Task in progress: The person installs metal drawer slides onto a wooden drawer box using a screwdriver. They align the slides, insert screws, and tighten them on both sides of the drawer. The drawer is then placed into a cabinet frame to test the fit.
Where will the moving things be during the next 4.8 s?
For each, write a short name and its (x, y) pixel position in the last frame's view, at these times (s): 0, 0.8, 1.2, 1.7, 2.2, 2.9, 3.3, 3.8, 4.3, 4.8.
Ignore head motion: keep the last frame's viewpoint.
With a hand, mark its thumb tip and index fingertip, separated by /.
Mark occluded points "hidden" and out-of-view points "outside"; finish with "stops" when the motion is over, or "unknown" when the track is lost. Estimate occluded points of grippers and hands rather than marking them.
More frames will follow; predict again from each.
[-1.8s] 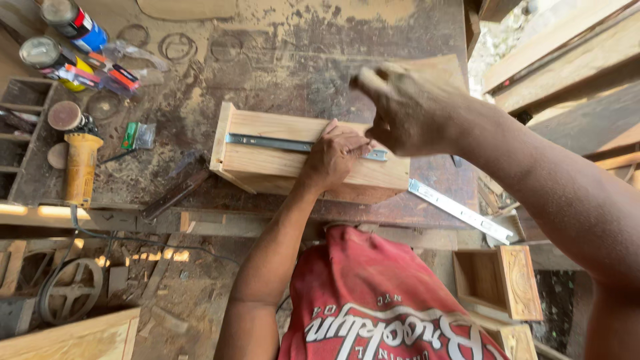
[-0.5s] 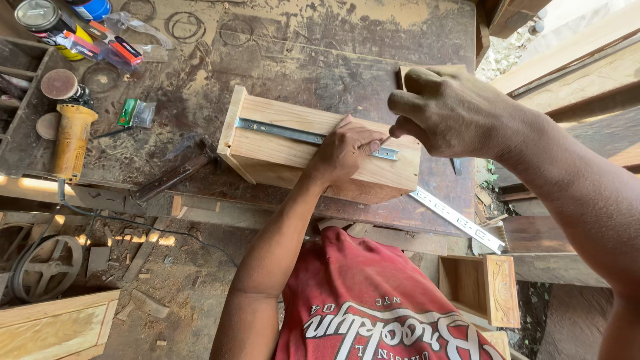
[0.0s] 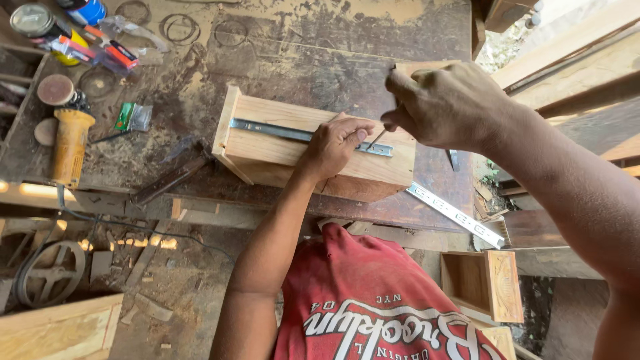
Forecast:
plain wooden drawer box: (310, 148) (311, 146) (321, 146) (321, 146) (303, 141) (261, 131) (258, 116) (265, 124) (270, 121) (273, 114)
screwdriver: (384, 132) (383, 130) (381, 131) (379, 132) (376, 133) (399, 144) (417, 138) (414, 150) (408, 161) (406, 144)
left hand: (366, 133)/(372, 130) (367, 134)/(369, 122) (444, 111)/(442, 90) (427, 134)/(442, 94) (365, 154)/(367, 143) (359, 150)/(362, 153) (361, 148)/(358, 152) (358, 151)/(357, 154) (358, 156)/(358, 152) (363, 151)/(362, 148)
right hand: (393, 125)/(410, 111) (384, 128)/(388, 102) (376, 145)/(376, 48) (374, 142)/(377, 47) (388, 122)/(389, 116) (419, 141)/(434, 135) (427, 149)/(428, 150) (430, 151)/(444, 147) (428, 155)/(434, 147) (406, 146)/(421, 148)

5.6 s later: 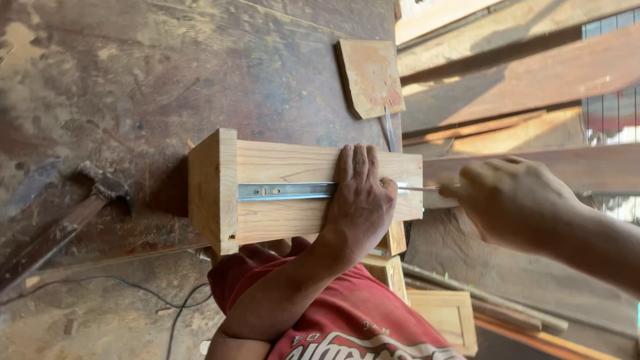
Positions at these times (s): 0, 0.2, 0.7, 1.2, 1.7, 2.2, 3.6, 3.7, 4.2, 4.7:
plain wooden drawer box: (305, 192) (302, 195) (341, 209) (397, 208) (402, 223) (427, 249) (360, 221) (360, 217) (335, 223) (361, 285)
screwdriver: (438, 189) (440, 189) (468, 184) (388, 201) (406, 201) (433, 205) (408, 203) (407, 201) (311, 210) (284, 212)
wide metal outer drawer slide: (417, 216) (417, 216) (417, 216) (405, 208) (413, 206) (463, 201) (431, 201) (432, 200) (368, 209) (340, 213)
left hand: (384, 196)/(376, 183) (385, 199)/(375, 186) (380, 195)/(375, 186) (372, 197)/(367, 186) (372, 206)/(375, 184) (390, 223)/(401, 184) (273, 194)/(273, 176) (265, 202)/(265, 181) (142, 181)/(153, 140) (171, 204)/(180, 146)
right hand: (465, 204)/(447, 187) (467, 208)/(462, 196) (485, 194)/(483, 183) (382, 209)/(393, 184) (408, 213)/(407, 199) (442, 216)/(433, 182) (420, 206)/(403, 188) (419, 208)/(398, 194) (323, 215)/(312, 191) (290, 214)/(281, 195)

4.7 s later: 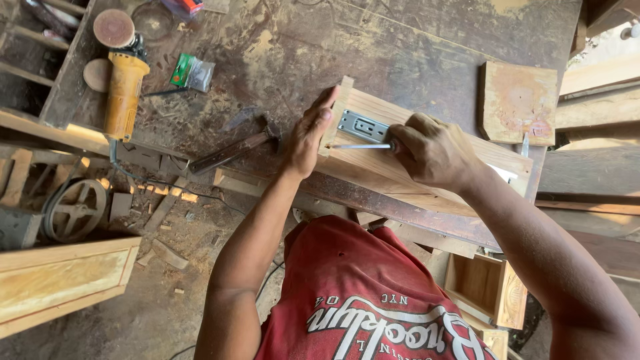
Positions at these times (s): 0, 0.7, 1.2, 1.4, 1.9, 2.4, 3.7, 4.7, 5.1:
plain wooden drawer box: (420, 155) (386, 170) (388, 198) (399, 209) (363, 235) (363, 316) outside outside outside
screwdriver: (386, 146) (473, 173) hidden hidden hidden hidden hidden (316, 336) outside
wide metal outer drawer slide: (428, 150) (375, 187) (377, 261) (430, 145) (349, 182) (330, 268) outside outside (338, 333)
left hand: (323, 111)/(336, 86) (316, 164)/(306, 152) (296, 183)/(314, 183) (293, 214)/(309, 206) (272, 266)/(275, 244) outside/(272, 350) outside outside outside
right hand: (390, 148)/(387, 133) (470, 193)/(456, 193) (464, 198)/(453, 201) (473, 216)/(466, 204) (452, 210)/(435, 195) (426, 250)/(407, 242) (386, 331)/(382, 330) (317, 353)/(321, 344) outside

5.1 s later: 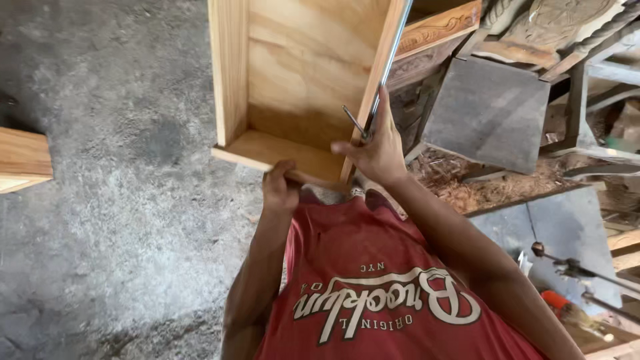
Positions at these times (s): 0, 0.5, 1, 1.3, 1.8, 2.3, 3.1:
plain wooden drawer box: (300, 85) (462, 159) (485, 208) (460, 200) (431, 204) (441, 185) (437, 182)
screwdriver: (362, 130) (551, 176) (552, 206) (507, 178) (477, 191) (488, 183) (577, 288)
wide metal outer drawer slide: (392, 55) (403, 125) (413, 186) (390, 191) (373, 199) (391, 185) (388, 189)
left hand: (287, 190)/(288, 192) (378, 218)/(364, 202) (422, 251)/(409, 211) (410, 247)/(397, 217) (391, 244)/(381, 217) (401, 234)/(398, 214) (403, 256)/(411, 231)
right hand: (343, 152)/(386, 91) (524, 189)/(538, 163) (533, 217)/(531, 213) (500, 198)/(498, 198) (471, 203)/(473, 203) (478, 198)/(481, 194) (542, 283)/(551, 289)

